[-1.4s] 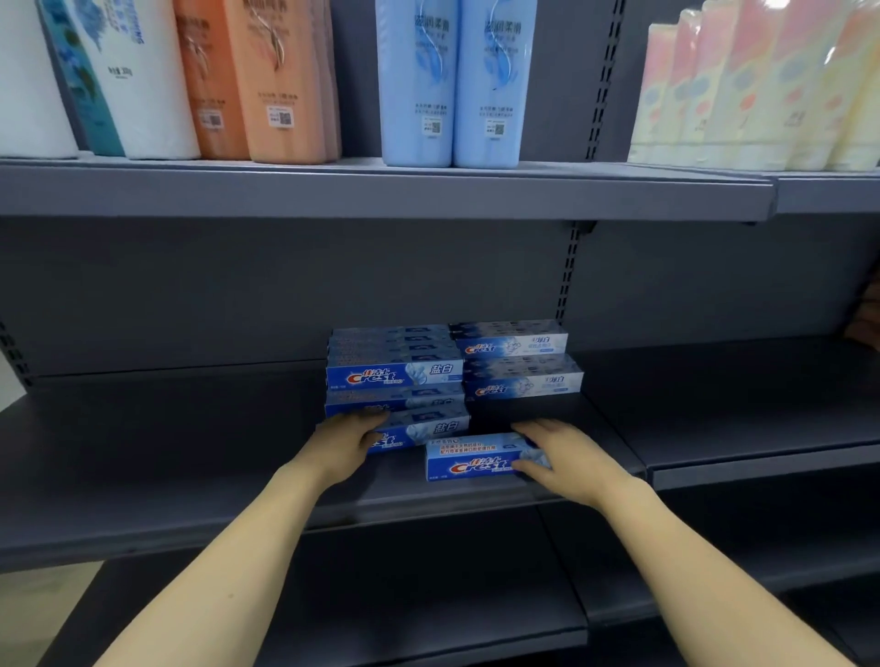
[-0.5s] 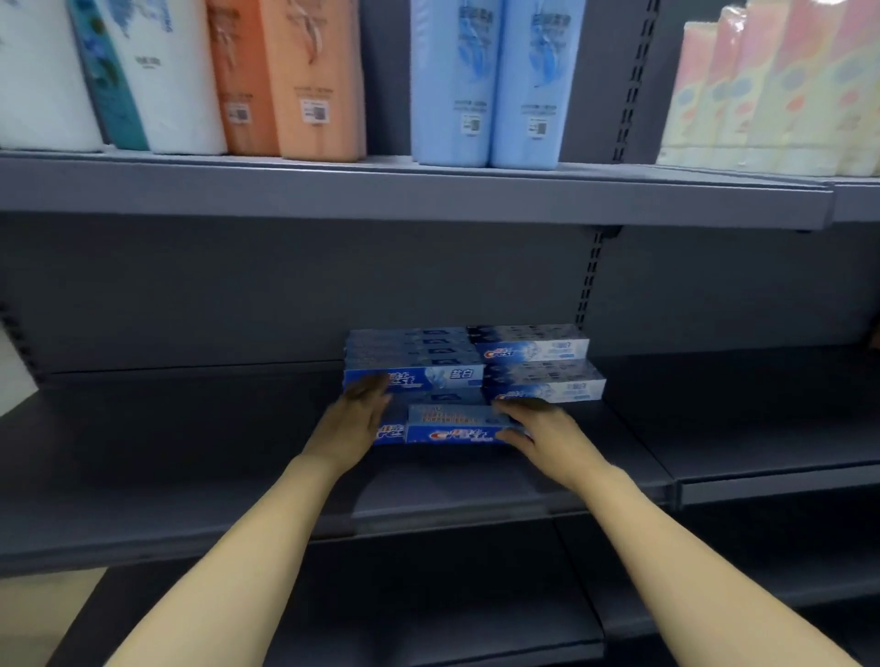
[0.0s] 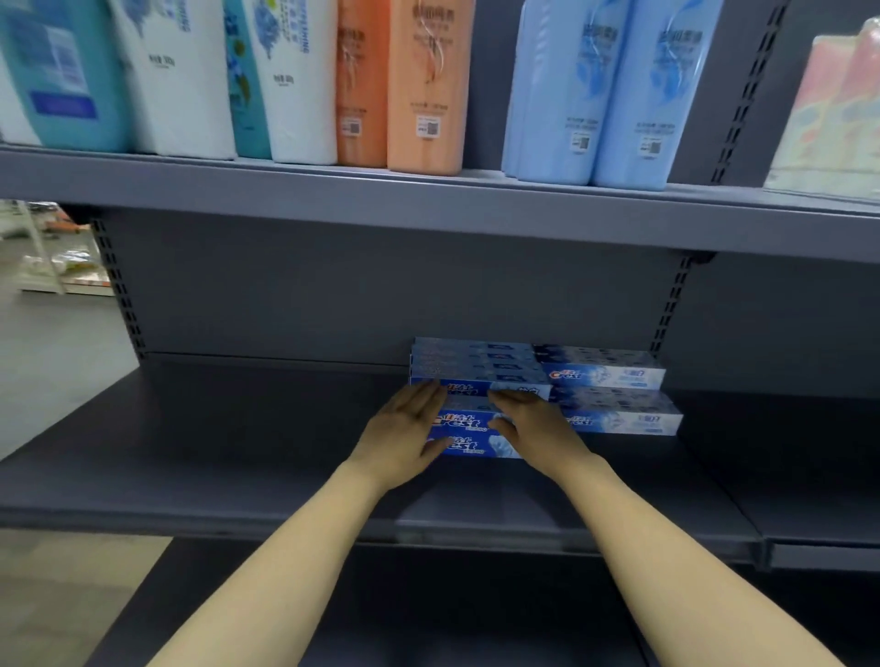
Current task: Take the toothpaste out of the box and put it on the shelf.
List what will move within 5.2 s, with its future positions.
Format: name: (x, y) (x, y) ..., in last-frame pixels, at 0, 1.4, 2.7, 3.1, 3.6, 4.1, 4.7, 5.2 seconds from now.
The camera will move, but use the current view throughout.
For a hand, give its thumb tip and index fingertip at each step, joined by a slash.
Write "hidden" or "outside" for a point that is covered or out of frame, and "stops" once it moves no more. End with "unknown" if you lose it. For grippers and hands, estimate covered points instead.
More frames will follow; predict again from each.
left hand: (453, 430)/(444, 375) (478, 435)/(461, 386) outside outside outside outside outside outside
right hand: (490, 415)/(487, 384) (509, 419)/(533, 378) outside outside outside outside outside outside

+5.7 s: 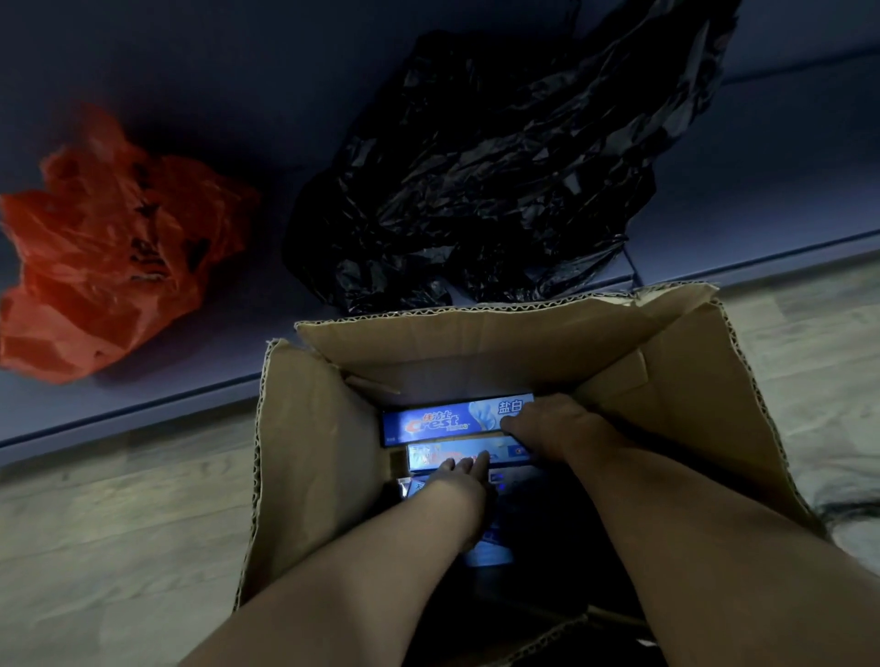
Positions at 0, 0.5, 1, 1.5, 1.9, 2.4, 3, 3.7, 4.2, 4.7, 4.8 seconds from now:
blue Crest toothpaste box: hidden (556, 521) (672, 501) hidden hidden hidden hidden hidden hidden hidden hidden
right hand: (523, 447)/(504, 423) (528, 458)/(518, 398) outside/(794, 324) unknown

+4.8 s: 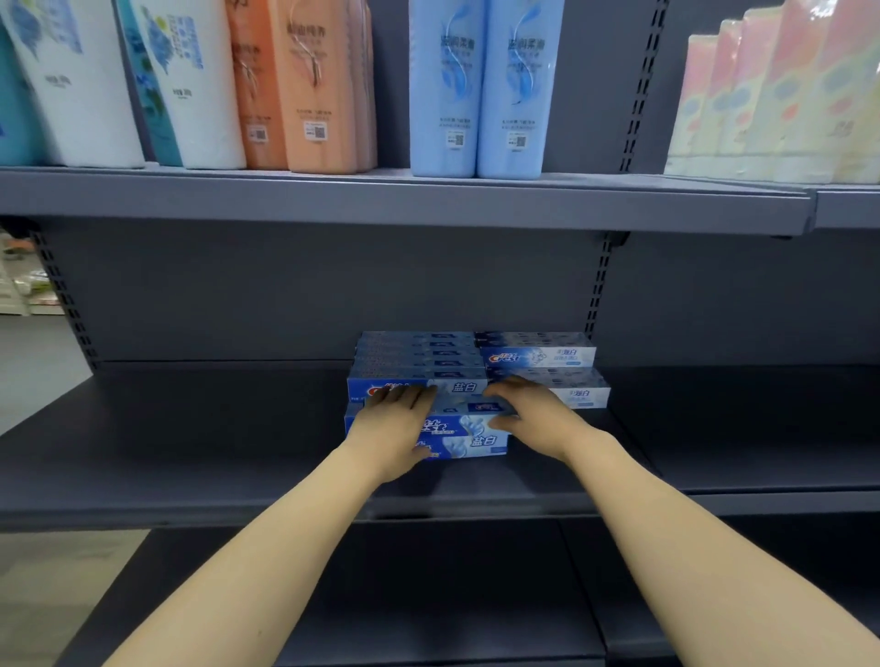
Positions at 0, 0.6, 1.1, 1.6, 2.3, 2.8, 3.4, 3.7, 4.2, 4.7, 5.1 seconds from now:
blue Crest toothpaste box: (443, 419) (431, 417) (421, 413) (421, 413) (424, 401) (416, 400) stops
left hand: (433, 439)/(436, 373) (422, 436)/(411, 369) (406, 436)/(400, 369) (415, 432)/(397, 366) (433, 410)/(396, 357) (493, 476)/(453, 427) outside outside outside outside outside
right hand: (489, 414)/(480, 384) (475, 468)/(474, 407) (457, 436)/(452, 383) (453, 415)/(455, 396) (456, 395)/(451, 360) (519, 493)/(539, 457) outside outside outside outside outside

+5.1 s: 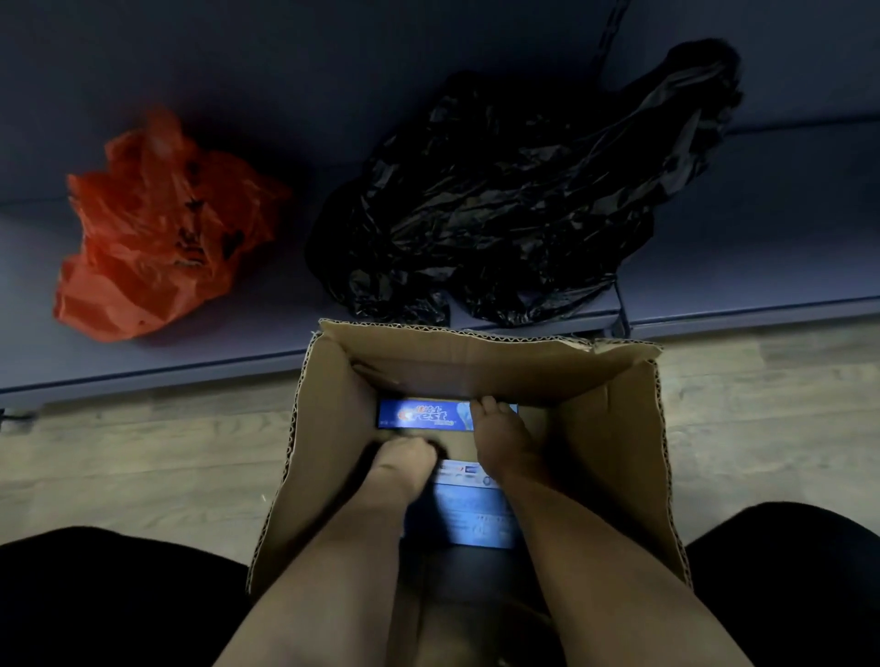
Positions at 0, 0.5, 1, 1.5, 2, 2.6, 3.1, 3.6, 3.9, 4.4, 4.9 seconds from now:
white and blue Crest toothpaste box: (454, 473) (457, 467) (462, 468) (490, 514) hidden hidden hidden hidden hidden hidden hidden
left hand: (414, 460)/(423, 448) (434, 452)/(436, 448) (436, 447)/(441, 437) (379, 465)/(412, 415) unknown
right hand: (487, 425)/(477, 397) (479, 444)/(488, 415) (496, 447)/(496, 435) (684, 459)/(631, 379) unknown

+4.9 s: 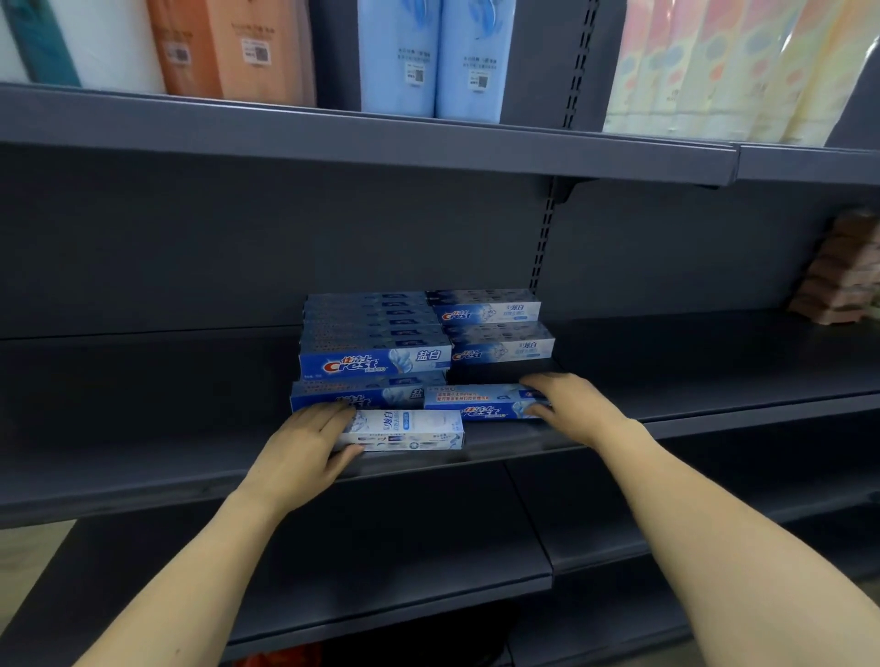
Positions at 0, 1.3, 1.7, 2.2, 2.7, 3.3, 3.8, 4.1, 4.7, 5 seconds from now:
white and blue Crest toothpaste box: (388, 429) (386, 431) (386, 431) (400, 428) (488, 416) (530, 385) (534, 380) (544, 353) (520, 331) (510, 322)
blue Crest toothpaste box: (484, 402) (375, 377) stops
left hand: (351, 458)/(343, 422) (330, 411)/(329, 373) (362, 396)/(354, 360) (385, 443)/(387, 408) (481, 421)/(479, 403) (523, 376)/(509, 387) (535, 386)/(516, 381) (544, 356)/(533, 342) (509, 323)/(500, 297) (500, 318)/(492, 290)
right hand: (526, 405)/(519, 375) (401, 375)/(401, 335) (403, 379)/(405, 341) (415, 443)/(413, 403) (510, 429)/(505, 393) (548, 383)/(549, 384) (557, 358)/(554, 358) (565, 359)/(558, 343) (534, 326)/(531, 306) (525, 321)/(522, 298)

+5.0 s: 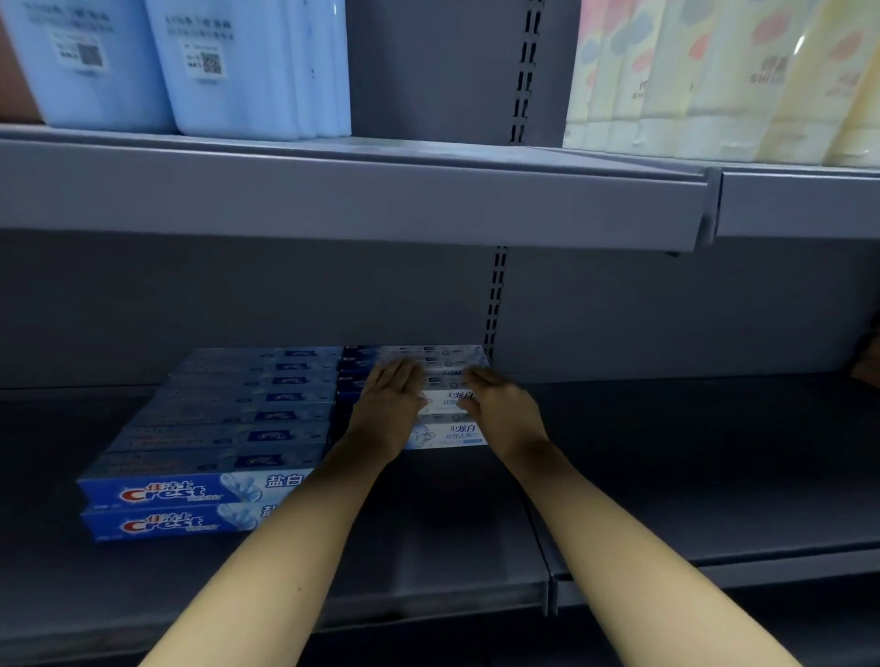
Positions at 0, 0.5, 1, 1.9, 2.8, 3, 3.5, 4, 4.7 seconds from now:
left hand: (425, 391)/(420, 351) (420, 385)/(416, 347) (465, 493)/(448, 446) outside outside outside outside outside outside
right hand: (460, 396)/(463, 362) (460, 390)/(467, 361) (493, 457)/(508, 424) outside outside outside outside outside outside

